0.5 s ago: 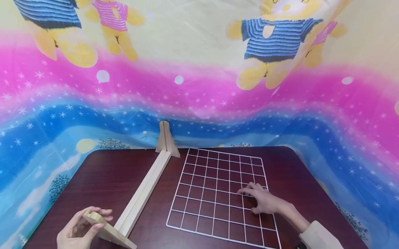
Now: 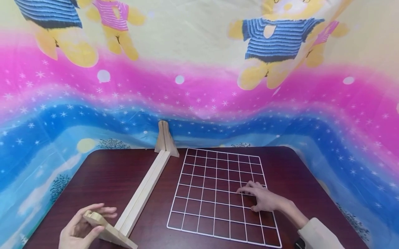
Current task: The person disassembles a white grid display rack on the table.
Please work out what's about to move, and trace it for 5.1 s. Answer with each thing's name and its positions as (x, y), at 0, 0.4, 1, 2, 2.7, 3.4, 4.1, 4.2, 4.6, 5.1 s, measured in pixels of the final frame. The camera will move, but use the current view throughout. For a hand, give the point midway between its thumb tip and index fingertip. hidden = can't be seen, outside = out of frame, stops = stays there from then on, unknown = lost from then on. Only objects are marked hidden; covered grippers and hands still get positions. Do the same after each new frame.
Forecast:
left hand: (105, 214) (106, 217) (108, 219) (110, 221) (111, 224) (113, 224) (110, 215) (110, 213) (116, 203) (140, 196)
right hand: (247, 201) (247, 201) (245, 199) (242, 196) (240, 196) stops

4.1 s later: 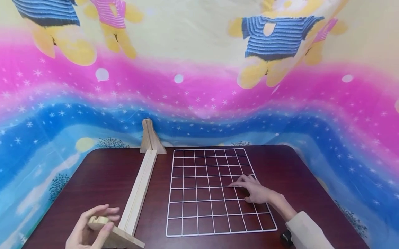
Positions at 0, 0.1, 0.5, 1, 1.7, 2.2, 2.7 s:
left hand: (110, 214) (110, 213) (116, 203) (140, 195) (168, 184) (176, 186) (180, 183)

